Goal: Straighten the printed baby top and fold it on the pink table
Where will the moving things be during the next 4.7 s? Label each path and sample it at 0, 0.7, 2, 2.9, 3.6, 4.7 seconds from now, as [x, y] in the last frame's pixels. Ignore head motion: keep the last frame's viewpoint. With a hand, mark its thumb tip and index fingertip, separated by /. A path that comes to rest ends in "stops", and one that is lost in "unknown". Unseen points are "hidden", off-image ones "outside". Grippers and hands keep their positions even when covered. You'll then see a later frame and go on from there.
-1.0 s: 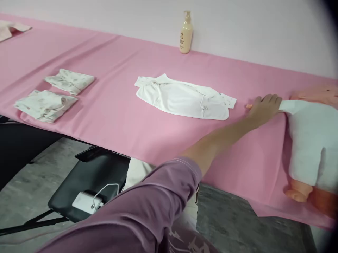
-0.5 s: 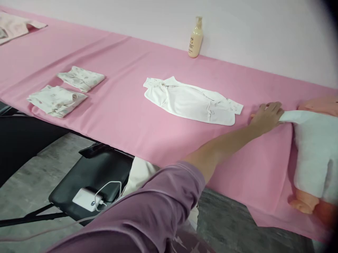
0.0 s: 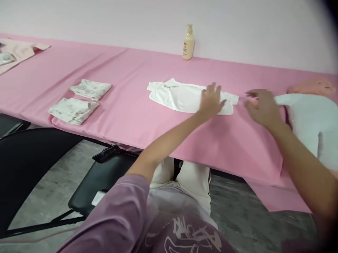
white printed baby top: [189, 98] [192, 99] [193, 127] [197, 127] [195, 126] [195, 126]
left hand: [224, 100]/[221, 89] [179, 109]/[179, 100] [150, 129]/[143, 122] [175, 117]/[175, 113] [177, 142]/[178, 138] [168, 144]/[175, 141]

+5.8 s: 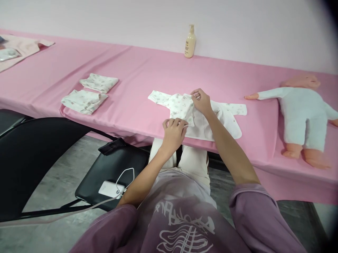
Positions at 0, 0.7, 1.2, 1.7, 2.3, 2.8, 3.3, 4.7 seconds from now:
left hand: [185, 127]/[187, 126] [187, 134]/[190, 132] [163, 96]/[161, 91] unknown
right hand: [194, 97]/[191, 95] [195, 101]/[195, 99] [188, 96]/[191, 100] [186, 94]/[188, 96] [216, 98]/[217, 97] [221, 108]/[226, 106] unknown

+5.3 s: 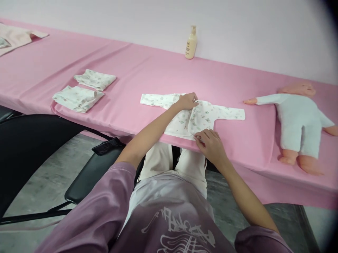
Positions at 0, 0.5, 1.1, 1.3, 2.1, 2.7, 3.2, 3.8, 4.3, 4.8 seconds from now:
left hand: [197, 104]/[197, 102] [196, 103]/[196, 101] [207, 99]/[204, 101] [205, 94]/[204, 96] [206, 109]/[206, 99] [206, 109]/[207, 99] [201, 125]/[201, 115] [198, 125]/[199, 115] stops
right hand: [197, 138]/[195, 139] [205, 138]/[205, 137] [237, 113]/[241, 113] unknown

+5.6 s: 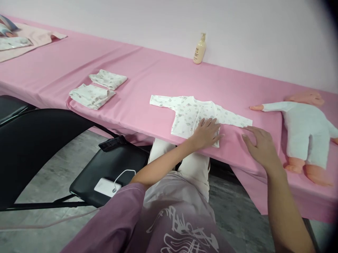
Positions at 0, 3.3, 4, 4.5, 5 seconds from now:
left hand: [221, 136]/[219, 125] [216, 102]/[215, 97] [171, 99]/[173, 96] [159, 98]/[154, 97] [194, 75]/[189, 87]
right hand: [243, 136]/[242, 128] [231, 89]/[234, 91] [196, 94]/[201, 95] [189, 101]/[189, 101] [186, 103]/[191, 94]

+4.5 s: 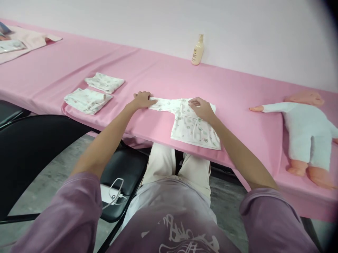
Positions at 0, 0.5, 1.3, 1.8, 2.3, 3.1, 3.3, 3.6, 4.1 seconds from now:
left hand: [158, 101]/[152, 100] [193, 78]/[188, 90] [204, 120]/[195, 117] [204, 127]/[198, 122] [190, 113]/[192, 105] [195, 112]/[196, 103] [197, 111]/[200, 105] [216, 127]/[216, 125] [214, 141]/[217, 137]
right hand: [188, 104]/[188, 103] [185, 106]/[190, 97] [210, 108]/[213, 112] [208, 112]/[213, 111] [209, 113]/[217, 110] [210, 112]/[213, 107] [211, 114]/[216, 113] [211, 114]/[216, 114] [212, 111]/[213, 111]

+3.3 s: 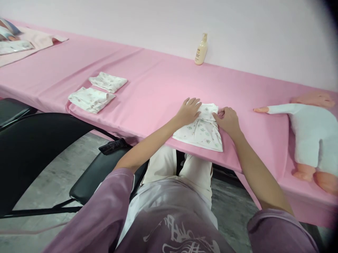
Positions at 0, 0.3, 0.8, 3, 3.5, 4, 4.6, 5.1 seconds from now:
left hand: [200, 112]/[202, 105] [218, 128]/[218, 126] [216, 142]/[220, 138] [202, 115]/[204, 112] [204, 125]/[198, 119] [195, 114]/[195, 105] [203, 119]/[206, 110] [205, 96]/[203, 109]
right hand: [213, 114]/[219, 114] [214, 114]/[219, 114] [215, 112]/[216, 112] [213, 109]/[217, 103] [212, 112]/[215, 107] [212, 113]/[216, 108] [209, 114]/[218, 120] [205, 106]/[209, 106]

